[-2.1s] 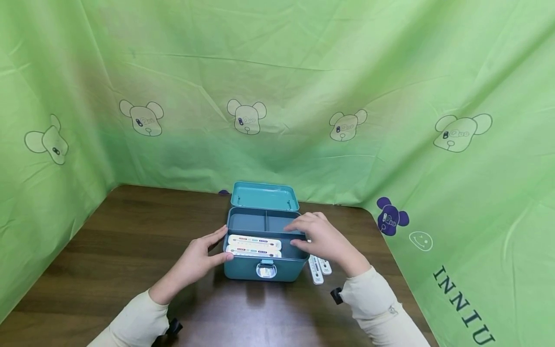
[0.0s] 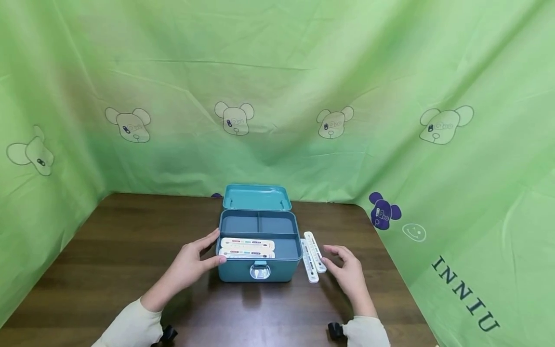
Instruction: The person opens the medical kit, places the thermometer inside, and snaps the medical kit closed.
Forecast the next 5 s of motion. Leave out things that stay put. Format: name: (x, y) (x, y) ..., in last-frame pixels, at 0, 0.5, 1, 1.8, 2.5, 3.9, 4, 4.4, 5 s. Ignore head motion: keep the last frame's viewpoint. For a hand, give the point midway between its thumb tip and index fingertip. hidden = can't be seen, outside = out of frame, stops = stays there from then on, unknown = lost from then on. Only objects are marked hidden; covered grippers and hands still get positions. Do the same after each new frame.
thermometer in white case: (315, 252) (315, 252) (316, 250) (318, 249) (325, 237) (298, 227) (294, 228) (279, 238) (267, 247)
right hand: (338, 253) (339, 261) (335, 263) (341, 264) (350, 253) (333, 231) (329, 231) (315, 235) (303, 243)

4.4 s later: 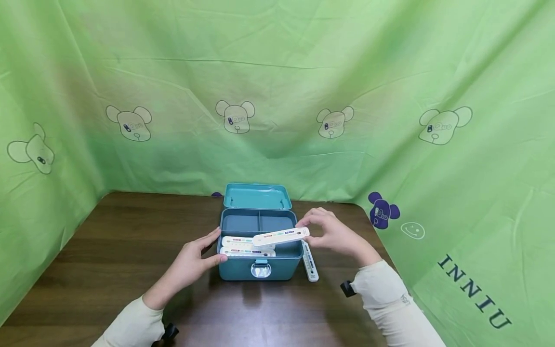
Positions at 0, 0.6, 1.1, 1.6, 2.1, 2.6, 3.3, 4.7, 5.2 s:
thermometer in white case: (281, 236) (269, 245) (259, 247) (254, 249) (248, 250) stops
right hand: (315, 234) (303, 242) (294, 245) (288, 249) (284, 251) (283, 247) (315, 229) (328, 254) (325, 261)

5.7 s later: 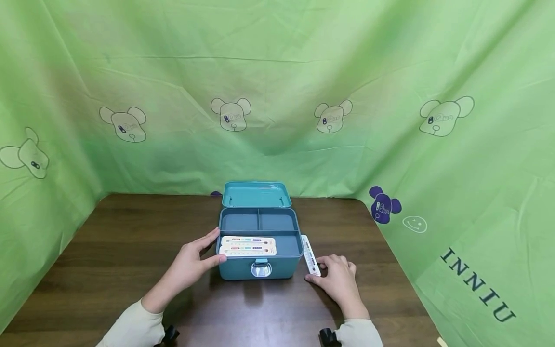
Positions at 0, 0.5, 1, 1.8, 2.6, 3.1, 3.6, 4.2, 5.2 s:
thermometer in white case: (310, 256) (314, 255) (319, 247) (326, 229) (298, 233) (286, 234) (279, 234) (267, 235) (250, 237)
right hand: (326, 269) (335, 267) (343, 258) (354, 238) (330, 233) (316, 231) (311, 230) (300, 234) (284, 239)

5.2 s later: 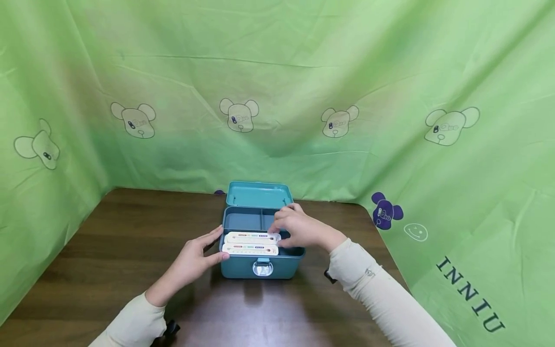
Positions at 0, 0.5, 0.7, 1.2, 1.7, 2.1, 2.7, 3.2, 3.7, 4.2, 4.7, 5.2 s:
right hand: (287, 240) (286, 241) (286, 241) (286, 242) (290, 237) (304, 223) (311, 207) (309, 208) (309, 209) (309, 205) (310, 203) (314, 205)

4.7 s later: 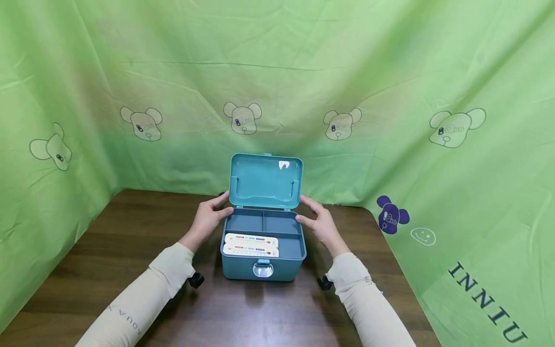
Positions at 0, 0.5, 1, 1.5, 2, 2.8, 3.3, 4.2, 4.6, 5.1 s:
teal medical kit box: (263, 241) (263, 241) (263, 240) (263, 240) (263, 241) (263, 236) (262, 229) (261, 223) stops
left hand: (247, 199) (246, 200) (240, 199) (238, 200) (241, 206) (242, 219) stops
right hand: (312, 205) (315, 206) (324, 201) (325, 204) (321, 210) (319, 223) (314, 223) (311, 223) stops

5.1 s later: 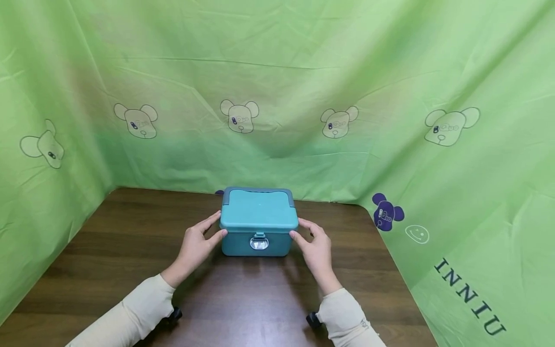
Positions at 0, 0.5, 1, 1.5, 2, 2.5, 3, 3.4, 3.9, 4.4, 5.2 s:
right hand: (308, 226) (310, 231) (299, 240) (278, 246) (273, 245) (274, 245) (274, 241) stops

